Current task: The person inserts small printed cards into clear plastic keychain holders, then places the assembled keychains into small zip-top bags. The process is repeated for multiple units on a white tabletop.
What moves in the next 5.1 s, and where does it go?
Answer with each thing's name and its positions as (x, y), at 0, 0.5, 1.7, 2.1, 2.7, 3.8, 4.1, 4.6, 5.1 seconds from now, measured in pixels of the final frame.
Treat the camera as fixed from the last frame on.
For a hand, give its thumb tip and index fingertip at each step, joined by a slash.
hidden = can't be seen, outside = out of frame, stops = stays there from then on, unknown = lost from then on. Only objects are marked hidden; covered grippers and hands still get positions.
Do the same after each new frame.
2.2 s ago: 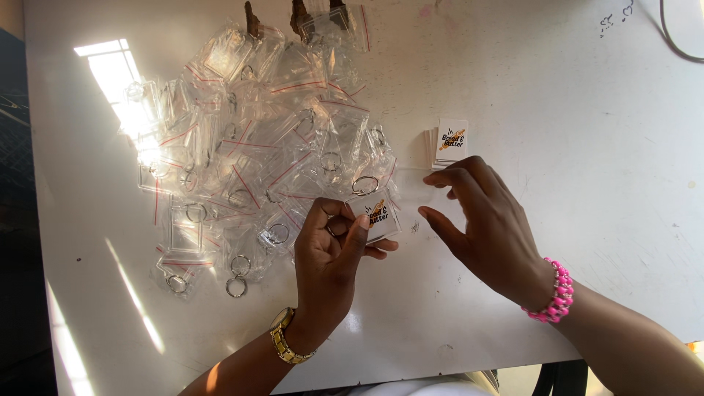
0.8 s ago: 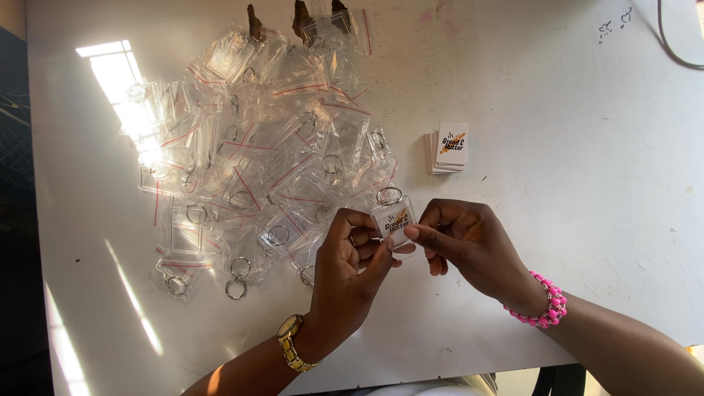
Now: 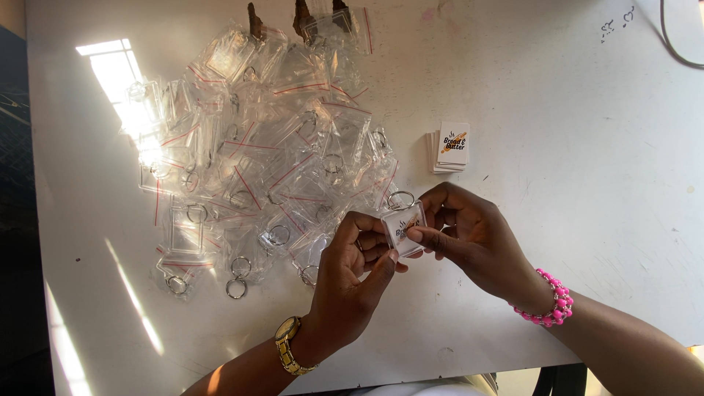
clear plastic keychain holder with printed card: (405, 229) (409, 233) (412, 242) (414, 251) (422, 235) (407, 229) (410, 234) (416, 235) (402, 220)
clear plastic keychain cover: (405, 229) (409, 233) (412, 243) (414, 253) (422, 237) (408, 229) (413, 234) (423, 235) (450, 229)
left hand: (397, 255)/(389, 237) (415, 257)/(395, 227) (403, 249)/(398, 247) (412, 262)/(410, 250) (411, 253)/(409, 244) (408, 254)/(395, 204) (409, 255)/(404, 207) (412, 259)/(407, 207) (395, 244)/(388, 197)
right hand: (410, 235)/(424, 226) (410, 238)/(434, 237) (412, 242)/(451, 241) (408, 256)/(416, 246) (423, 233)/(433, 228) (411, 247)/(411, 202) (408, 258)/(420, 213) (425, 240)/(445, 228) (455, 226)/(460, 224)

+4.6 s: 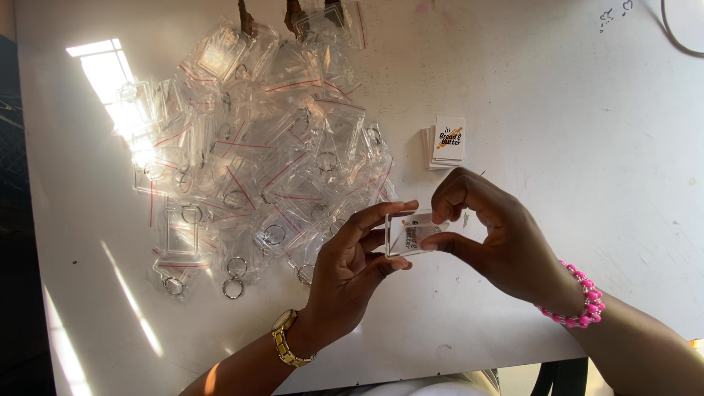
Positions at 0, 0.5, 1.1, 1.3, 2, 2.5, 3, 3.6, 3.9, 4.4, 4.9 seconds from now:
clear plastic keychain holder with printed card: (411, 233) (397, 218) (385, 228) (387, 234) (398, 229) (403, 235) (403, 234) (401, 234) (380, 230) (376, 224) (377, 221)
clear plastic keychain cover: (419, 233) (446, 227) (385, 228) (387, 234) (398, 229) (403, 235) (403, 234) (401, 234) (380, 230) (376, 224) (377, 221)
left hand: (408, 258)/(403, 205) (390, 244)/(383, 196) (401, 244)/(377, 201) (402, 246)/(377, 204) (395, 240)/(389, 226) (392, 241)/(394, 233) (389, 237)/(395, 240) (387, 232)/(391, 232) (363, 218)/(372, 221) (382, 225)/(375, 228) (372, 219)/(383, 220)
right hand: (421, 239)/(442, 226) (451, 224)/(456, 222) (425, 209)/(431, 222) (396, 243)/(404, 236) (416, 222)/(421, 225) (410, 229)/(408, 234) (394, 250)/(412, 237) (422, 229)/(400, 220) (499, 149)/(482, 170) (482, 167)/(434, 182) (426, 232)/(417, 203)

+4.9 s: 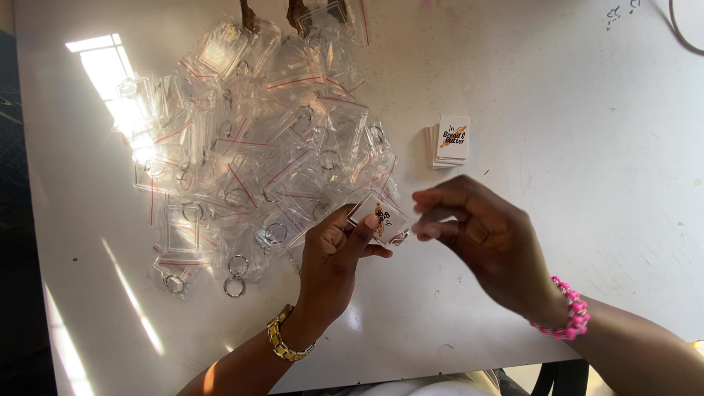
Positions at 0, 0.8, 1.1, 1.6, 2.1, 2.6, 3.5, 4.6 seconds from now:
clear plastic keychain holder with printed card: (378, 219) (382, 223) (381, 225) (381, 222) (385, 223) (394, 222) (397, 234) (410, 230)
clear plastic keychain cover: (378, 219) (382, 223) (381, 225) (381, 222) (385, 223) (394, 222) (397, 234) (410, 230)
left hand: (373, 217)/(384, 218) (385, 230)/(399, 215) (391, 237)/(400, 214) (390, 236)/(398, 212) (396, 241)/(404, 218) (398, 244)/(405, 206) (389, 251)/(401, 249) (394, 242)/(395, 224)
right hand: (428, 230)/(419, 201) (421, 256)/(391, 236) (411, 256)/(388, 230) (410, 254)/(386, 227) (420, 250)/(393, 233) (406, 239)/(393, 226) (404, 240)/(407, 230) (417, 238)/(420, 220)

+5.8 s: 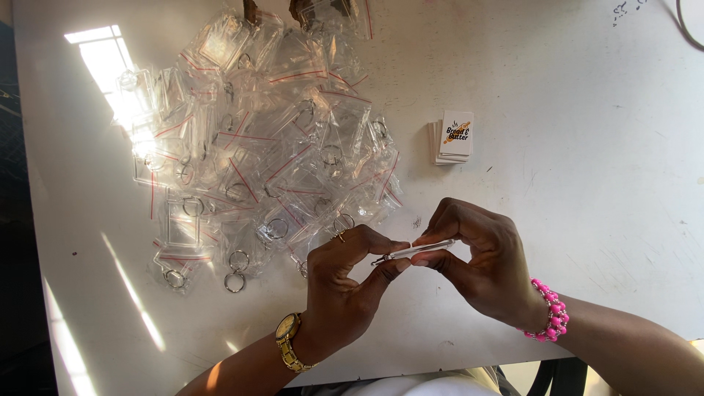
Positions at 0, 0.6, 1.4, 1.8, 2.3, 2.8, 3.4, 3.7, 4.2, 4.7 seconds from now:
clear plastic keychain holder with printed card: (419, 250) (421, 243) (418, 229) (408, 221) (402, 227) (400, 230) (398, 237) (402, 241) (404, 229) (400, 234)
clear plastic keychain cover: (419, 250) (421, 243) (418, 229) (408, 221) (402, 227) (400, 230) (398, 237) (402, 241) (404, 229) (400, 234)
left hand: (404, 257)/(403, 247) (403, 251)/(404, 245) (401, 244)/(395, 234) (390, 228)/(386, 211) (377, 219)/(379, 209) (385, 226)/(397, 207) (373, 219)/(395, 211) (381, 228)/(400, 221) (389, 234)/(397, 215) (386, 235)/(392, 219)
right hand: (413, 250)/(419, 246) (412, 249)/(418, 241) (427, 219)/(423, 219) (423, 214)/(423, 205) (406, 234)/(401, 206) (405, 238)/(415, 213) (418, 227)/(412, 207) (422, 232)/(420, 232) (424, 218)/(419, 213) (415, 226)/(423, 220)

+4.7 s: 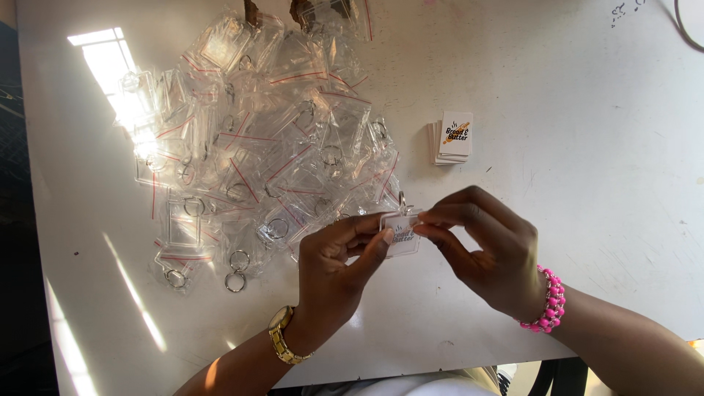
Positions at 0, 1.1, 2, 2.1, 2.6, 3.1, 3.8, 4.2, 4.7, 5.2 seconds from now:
left hand: (388, 234)/(393, 219) (381, 222)/(395, 205) (380, 221)/(388, 193) (381, 224)/(391, 199) (413, 260)/(406, 199) (390, 244)/(394, 207) (414, 261)/(399, 210) (411, 258)/(398, 212) (402, 257)/(399, 206) (407, 256)/(407, 215)
right hand: (417, 225)/(425, 219) (401, 270)/(408, 206) (416, 258)/(416, 217) (414, 252)/(412, 233) (414, 244)/(419, 213) (411, 253)/(415, 212) (412, 259)/(400, 211) (419, 252)/(402, 216) (411, 268)/(404, 222) (416, 257)/(406, 228)

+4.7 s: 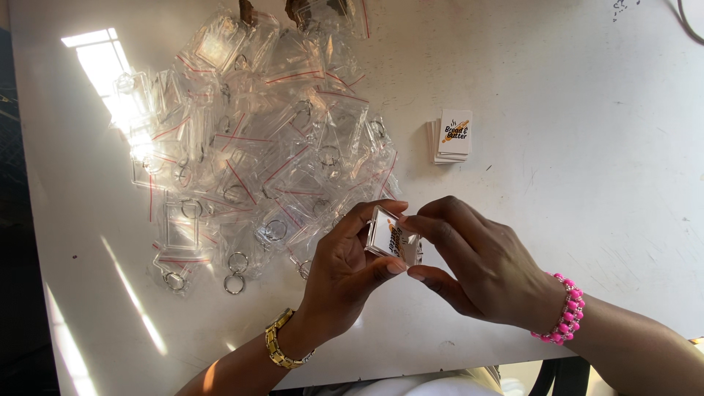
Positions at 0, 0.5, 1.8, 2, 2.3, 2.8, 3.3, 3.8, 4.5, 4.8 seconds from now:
clear plastic keychain holder with printed card: (394, 236) (394, 238) (406, 264) (406, 265) (399, 255) (415, 266) (415, 262) (423, 279) (422, 263) (424, 238)
clear plastic keychain cover: (400, 239) (401, 243) (406, 267) (406, 267) (399, 255) (415, 266) (415, 262) (423, 279) (422, 263) (424, 238)
left hand: (404, 259)/(401, 207) (409, 258)/(408, 215) (386, 284)/(421, 210) (390, 286)/(423, 213) (381, 273)/(419, 209) (422, 279)/(426, 231) (381, 249)/(392, 254) (378, 277)/(401, 269) (400, 282)/(404, 277) (423, 261)/(412, 241)
right hand: (413, 270)/(405, 223) (418, 258)/(407, 229) (424, 312)/(413, 291) (428, 314)/(411, 289) (411, 300)/(399, 270) (443, 272)/(424, 271) (424, 250)/(423, 246) (444, 265)/(437, 262) (422, 277)/(422, 264) (418, 240)/(424, 236)

